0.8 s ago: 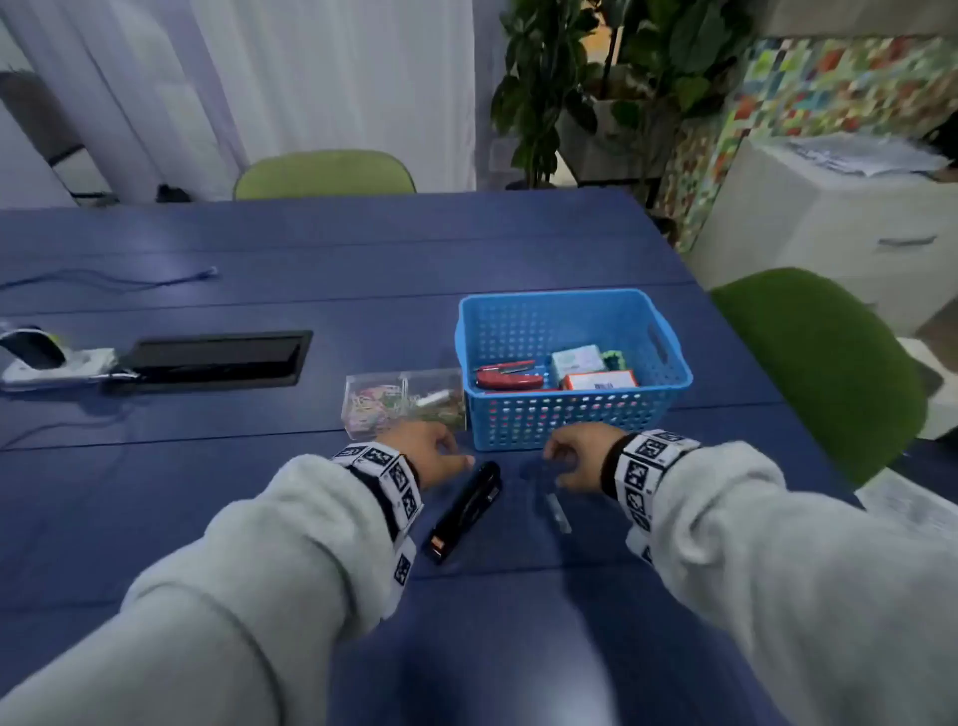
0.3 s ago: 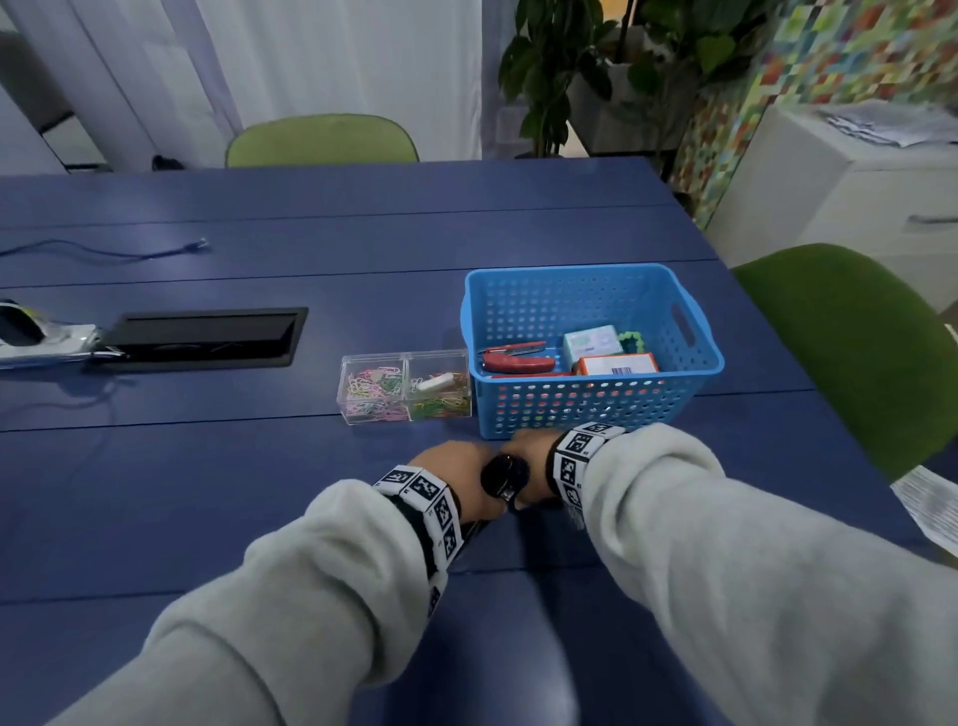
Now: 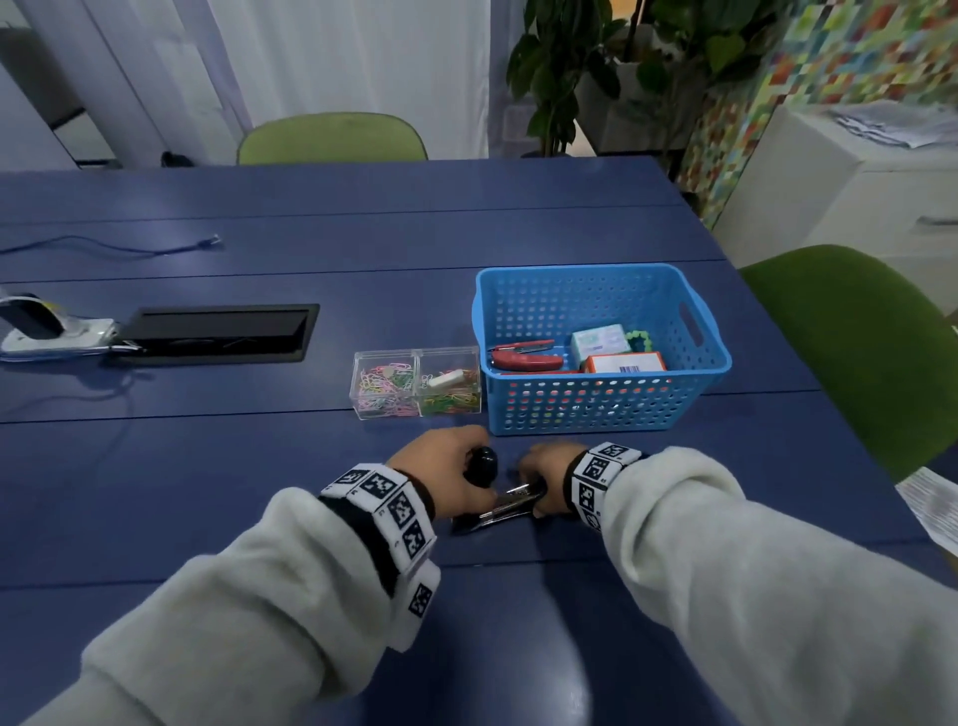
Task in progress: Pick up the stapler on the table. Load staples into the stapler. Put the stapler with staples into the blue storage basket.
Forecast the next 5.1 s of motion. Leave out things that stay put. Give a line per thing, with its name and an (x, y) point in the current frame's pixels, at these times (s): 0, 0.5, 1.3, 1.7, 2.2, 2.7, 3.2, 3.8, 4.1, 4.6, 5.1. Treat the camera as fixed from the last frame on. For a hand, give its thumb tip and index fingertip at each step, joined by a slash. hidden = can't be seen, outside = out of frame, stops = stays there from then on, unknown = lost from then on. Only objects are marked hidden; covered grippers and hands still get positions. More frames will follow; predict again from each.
black stapler: (491, 503) (467, 506) (504, 505) (503, 504) (503, 502) (502, 503) (495, 505) (493, 507) (493, 504) (479, 492) (507, 477)
silver strip of staples: (578, 502) (578, 502) (578, 502) (572, 498) (574, 471) (546, 478) hidden hidden hidden hidden hidden
left hand: (492, 491)/(483, 467) (400, 512)/(396, 493) (469, 514)/(493, 484) (469, 512)/(493, 482) (469, 513)/(492, 482) (472, 514)/(495, 483) (473, 516)/(495, 483) (473, 519)/(497, 489) (465, 526)/(482, 482) (410, 500)/(412, 471) (501, 480)/(503, 440)
right hand: (534, 514)/(528, 487) (537, 523)/(539, 494) (589, 520)/(599, 480) (575, 513)/(594, 507) (578, 478)/(574, 469) (544, 481)/(537, 469) (525, 493)/(520, 482) (520, 513)/(519, 502) (533, 508)/(531, 495) (547, 498)/(546, 483) (533, 479)/(536, 469)

